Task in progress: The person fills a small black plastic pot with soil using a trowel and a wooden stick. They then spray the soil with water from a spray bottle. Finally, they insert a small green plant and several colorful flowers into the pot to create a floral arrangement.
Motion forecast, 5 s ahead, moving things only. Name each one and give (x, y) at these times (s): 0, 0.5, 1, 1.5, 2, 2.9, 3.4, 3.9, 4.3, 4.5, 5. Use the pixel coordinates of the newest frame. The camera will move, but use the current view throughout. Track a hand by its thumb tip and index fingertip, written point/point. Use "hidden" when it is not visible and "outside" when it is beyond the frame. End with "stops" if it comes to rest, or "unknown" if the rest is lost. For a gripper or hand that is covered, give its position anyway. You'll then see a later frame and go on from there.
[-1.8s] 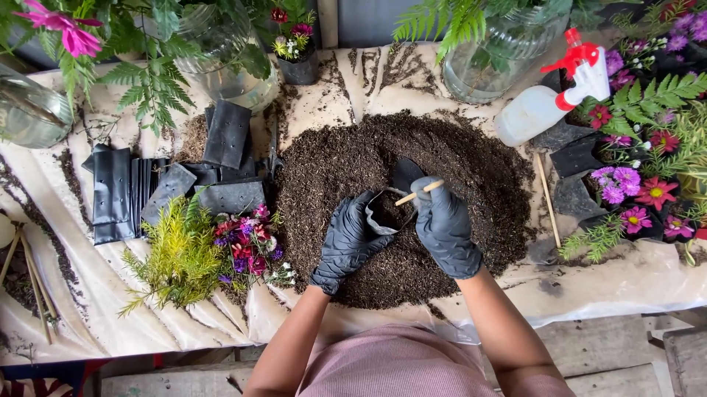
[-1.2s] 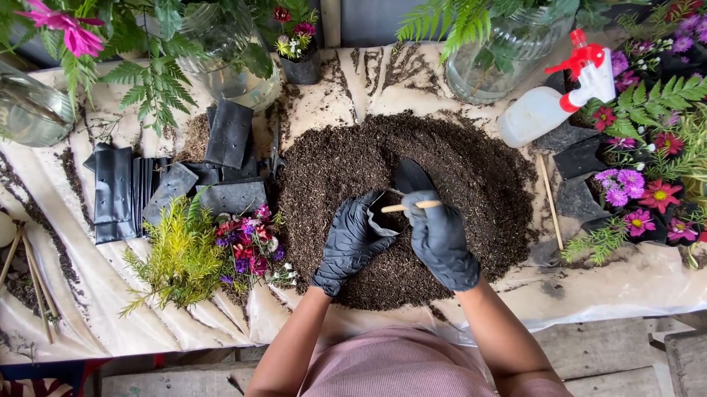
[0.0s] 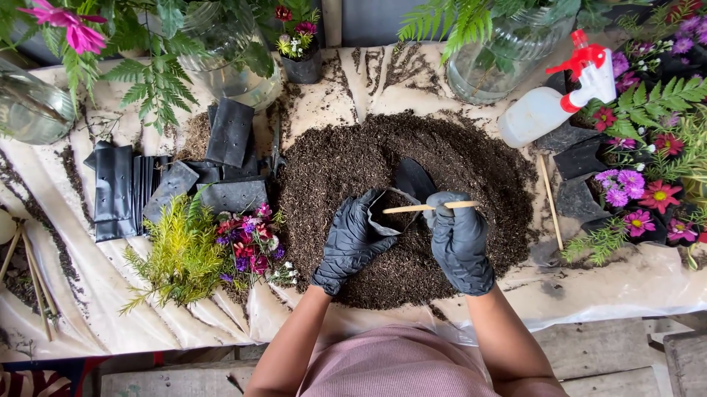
wooden stick: (430, 207) (444, 213) (432, 223) (440, 199) (418, 214) (478, 205) (491, 165) stops
black hand trowel: (416, 183) (416, 183) (416, 183) (416, 183) (416, 183) (416, 183) (416, 183) (430, 196) (457, 209) (446, 205) (468, 213)
right hand: (436, 199)/(429, 198) (451, 204)/(441, 204) (430, 217)/(423, 219) (449, 188)/(442, 210) (439, 200)/(426, 204) (510, 203)/(475, 205) (498, 166)/(492, 159) (436, 227)/(448, 224) (474, 227)/(485, 208) (451, 209)/(459, 197) (496, 231)/(489, 224)

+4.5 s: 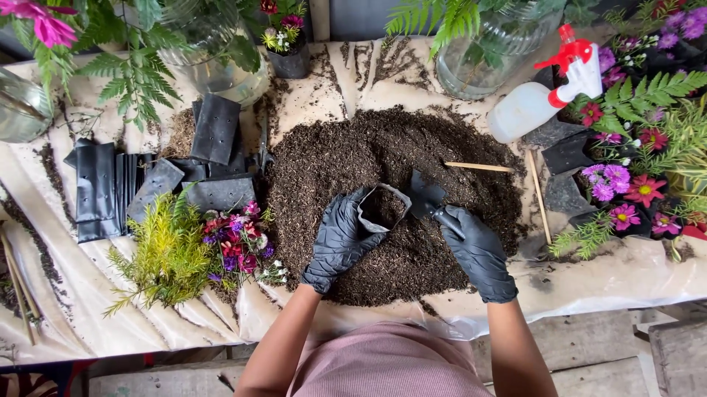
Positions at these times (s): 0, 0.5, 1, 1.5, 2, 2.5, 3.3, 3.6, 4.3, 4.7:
small black plastic pot: (383, 208) (378, 210) (381, 210) (387, 208) (387, 205) (385, 206) (335, 182) (327, 187) (312, 192) (312, 193)
black hand trowel: (432, 204) (454, 213) (446, 205) (461, 224) (447, 216) (445, 212) (404, 254) (388, 229) (391, 225) (396, 214)
left hand: (387, 238)/(370, 192) (387, 237)/(368, 187) (383, 235)/(368, 188) (386, 234)/(374, 186) (388, 234)/(372, 186) (387, 229)/(375, 184) (325, 172)/(336, 158) (352, 197)/(302, 166) (286, 178)/(319, 168) (303, 196)/(310, 173)
right hand: (439, 207)/(447, 195) (484, 228)/(477, 221) (475, 254)/(479, 221) (495, 263)/(488, 232) (470, 239)/(469, 229) (470, 249)/(474, 227) (430, 291)/(429, 264) (415, 248)/(407, 235) (418, 266)/(415, 239) (419, 262)/(414, 226)

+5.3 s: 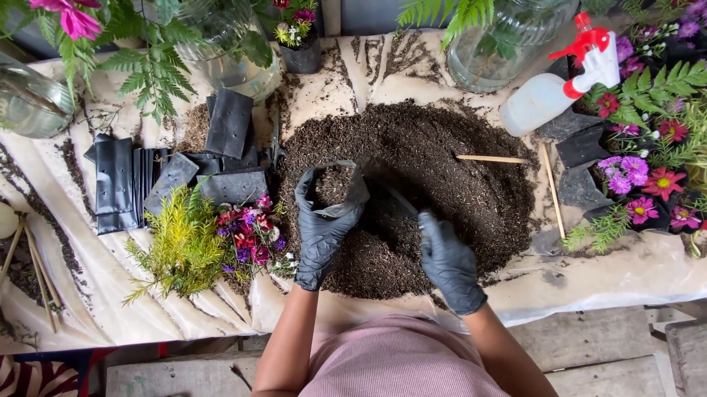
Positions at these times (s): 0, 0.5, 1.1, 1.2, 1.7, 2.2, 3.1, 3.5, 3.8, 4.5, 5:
small black plastic pot: (335, 187) (387, 200) (388, 202) (385, 201) (383, 203) (390, 200) stops
wooden stick: (492, 159) (492, 159) (492, 159) (492, 159) (492, 159) (492, 159) (492, 159) (492, 159) (492, 159) (496, 156) (444, 210)
black hand trowel: (404, 205) (485, 219) (462, 217) (453, 214) (432, 202) (454, 187) stops
left hand: (369, 196)/(321, 170) (392, 221)/(372, 176) (383, 190)/(378, 164) (379, 184)/(377, 163) (377, 179)/(381, 176) (390, 175)/(385, 167) (360, 193)/(358, 168) (399, 229)/(375, 170) (392, 227)/(382, 170) (397, 226)/(378, 173) (400, 232)/(381, 176)
right hand: (425, 244)/(424, 219) (503, 249)/(503, 240) (474, 239)/(469, 227) (468, 250)/(465, 227) (455, 217)/(445, 231) (470, 199)/(458, 218) (400, 244)/(402, 213) (381, 233)/(403, 171) (383, 215)/(393, 164) (483, 162)/(484, 147) (442, 214)/(436, 210)

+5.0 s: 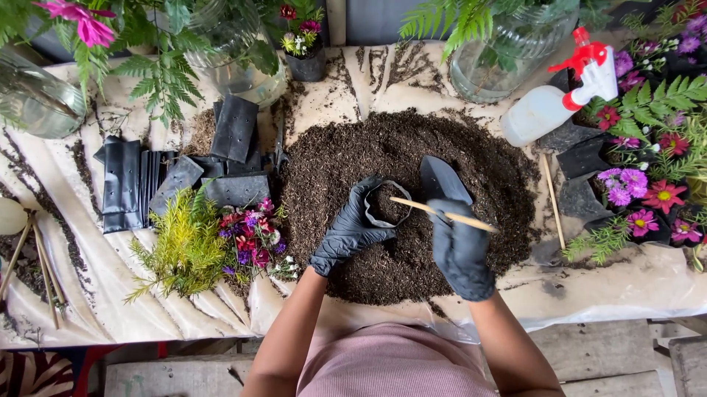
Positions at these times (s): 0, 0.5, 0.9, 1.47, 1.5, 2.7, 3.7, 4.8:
wooden stick: (442, 214) (435, 227) (506, 173) (407, 199) (397, 200) (418, 202) (406, 182) (412, 188)
right hand: (440, 218)/(435, 214) (423, 222)/(416, 221) (497, 179)/(485, 178) (396, 203)/(399, 202) (393, 201)/(395, 200) (404, 202)/(402, 199) (397, 175)/(396, 181) (401, 185)/(394, 191)

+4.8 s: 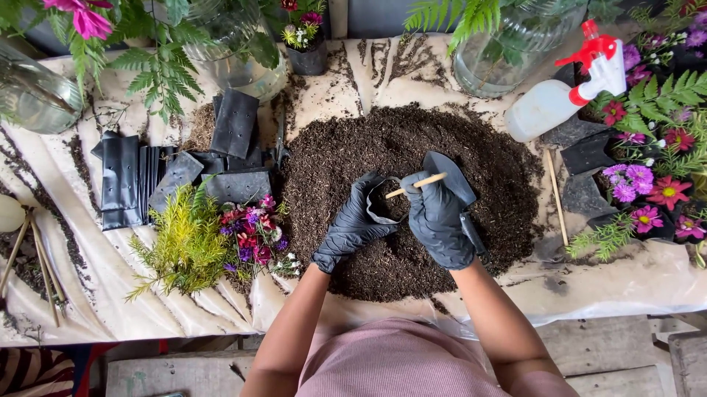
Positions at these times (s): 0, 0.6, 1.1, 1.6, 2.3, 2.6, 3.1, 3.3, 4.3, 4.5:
wooden stick: (416, 185) (447, 201) (443, 210) (434, 188) (445, 196) (440, 198) (435, 186) (440, 182) (435, 210) (440, 200)
right hand: (406, 182)/(398, 188) (431, 201)/(428, 197) (425, 207)/(422, 205) (419, 185)/(417, 183) (437, 195)/(433, 194) (428, 194)/(424, 195) (424, 184)/(422, 185) (423, 176)/(424, 172) (417, 209)/(414, 206) (431, 199)/(426, 200)

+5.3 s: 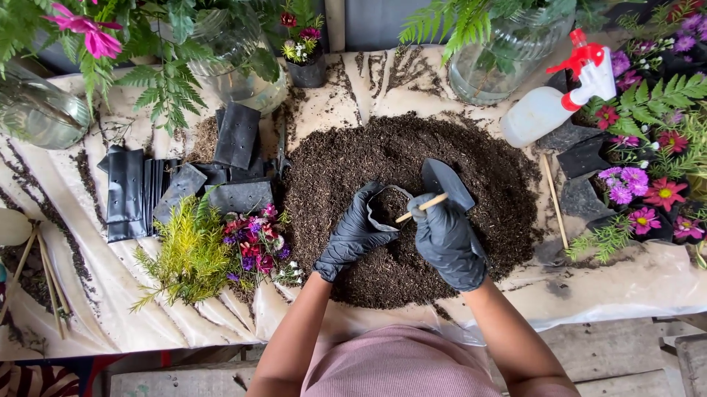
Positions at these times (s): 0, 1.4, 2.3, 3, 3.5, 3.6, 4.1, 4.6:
wooden stick: (422, 207) (410, 204) (425, 183) (437, 200) (446, 198) (435, 196) (428, 198) (431, 204)
right hand: (411, 210)/(411, 213) (396, 198)/(397, 202) (415, 184)/(410, 186) (429, 194)/(423, 196) (433, 195)/(428, 197) (431, 196)/(425, 198) (405, 198)/(406, 194) (417, 204)/(417, 199)

